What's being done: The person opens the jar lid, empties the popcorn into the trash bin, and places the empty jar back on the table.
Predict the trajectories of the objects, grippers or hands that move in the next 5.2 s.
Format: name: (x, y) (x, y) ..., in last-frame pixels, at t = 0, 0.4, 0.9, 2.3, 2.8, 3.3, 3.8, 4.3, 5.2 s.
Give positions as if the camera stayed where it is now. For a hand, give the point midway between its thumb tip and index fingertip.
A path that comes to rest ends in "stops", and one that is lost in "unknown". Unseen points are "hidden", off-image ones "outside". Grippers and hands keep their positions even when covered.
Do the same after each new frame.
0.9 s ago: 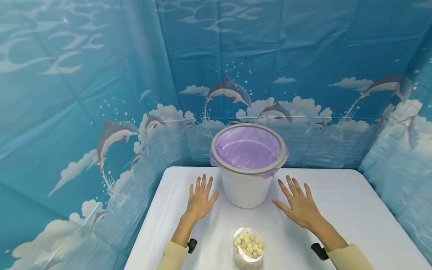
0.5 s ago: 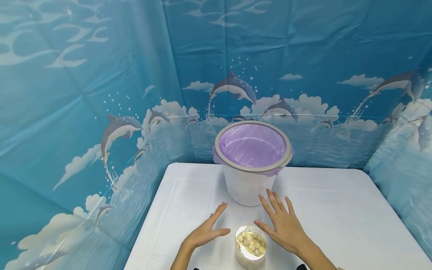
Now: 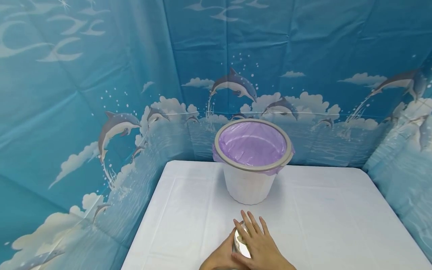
clear plastic jar: (243, 247) (242, 241) (243, 237) (243, 218) (240, 231) (239, 211) (237, 222) (239, 215) (240, 213)
clear round jar lid: (245, 239) (245, 233) (248, 229) (246, 209) (242, 220) (243, 204) (240, 212) (243, 207) (244, 205)
yellow popcorn: (248, 240) (246, 237) (243, 234) (243, 213) (240, 224) (239, 204) (236, 216) (238, 210) (239, 206)
left hand: (251, 240) (256, 232) (257, 229) (255, 211) (256, 223) (252, 206) (249, 212) (254, 211) (255, 210)
right hand: (239, 235) (241, 226) (241, 225) (240, 203) (237, 220) (237, 200) (238, 219) (237, 205) (241, 202)

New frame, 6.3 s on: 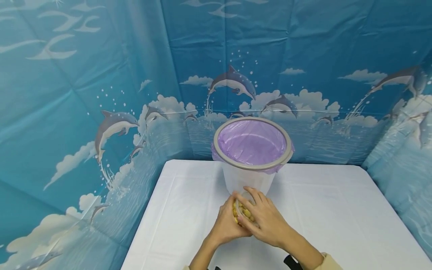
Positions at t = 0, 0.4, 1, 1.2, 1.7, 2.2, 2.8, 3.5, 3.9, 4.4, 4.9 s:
clear plastic jar: (242, 215) (244, 220) (230, 208) (227, 208) (227, 210) (227, 210) (224, 211) (219, 212) (215, 212) (196, 172) (206, 125)
clear round jar lid: (247, 208) (254, 214) (295, 210) (306, 212) (313, 224) (316, 225) stops
yellow popcorn: (242, 212) (244, 217) (230, 207) (227, 207) (227, 208) (227, 208) (224, 209) (219, 210) (215, 210) (196, 172) (207, 127)
left hand: (255, 210) (256, 216) (239, 206) (236, 205) (236, 206) (236, 207) (234, 207) (227, 208) (224, 208) (205, 170) (213, 124)
right hand: (243, 205) (250, 210) (285, 204) (297, 205) (308, 215) (309, 219) (313, 193) (295, 134) (282, 131) stops

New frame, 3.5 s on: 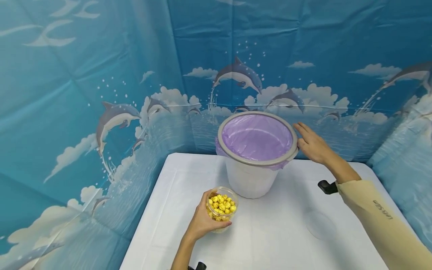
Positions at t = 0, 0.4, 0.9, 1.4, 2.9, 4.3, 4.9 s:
clear plastic jar: (221, 208) (218, 208) (199, 167) (210, 119) (227, 111) (229, 110) (231, 109)
yellow popcorn: (221, 206) (218, 206) (199, 167) (211, 121) (230, 119) (232, 122) (240, 128)
left hand: (230, 205) (227, 204) (208, 165) (218, 119) (242, 115) (246, 109) (248, 109)
right hand: (302, 130) (288, 127) (287, 128) stops

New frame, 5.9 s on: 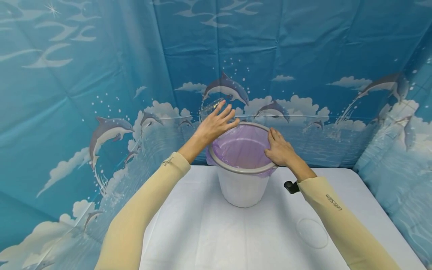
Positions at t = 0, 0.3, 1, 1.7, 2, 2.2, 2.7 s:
clear plastic jar: (217, 119) (217, 120) (219, 125) (176, 175) (208, 209) (225, 217) (240, 225)
left hand: (236, 122) (236, 124) (227, 125) (185, 173) (216, 205) (233, 215) (249, 223)

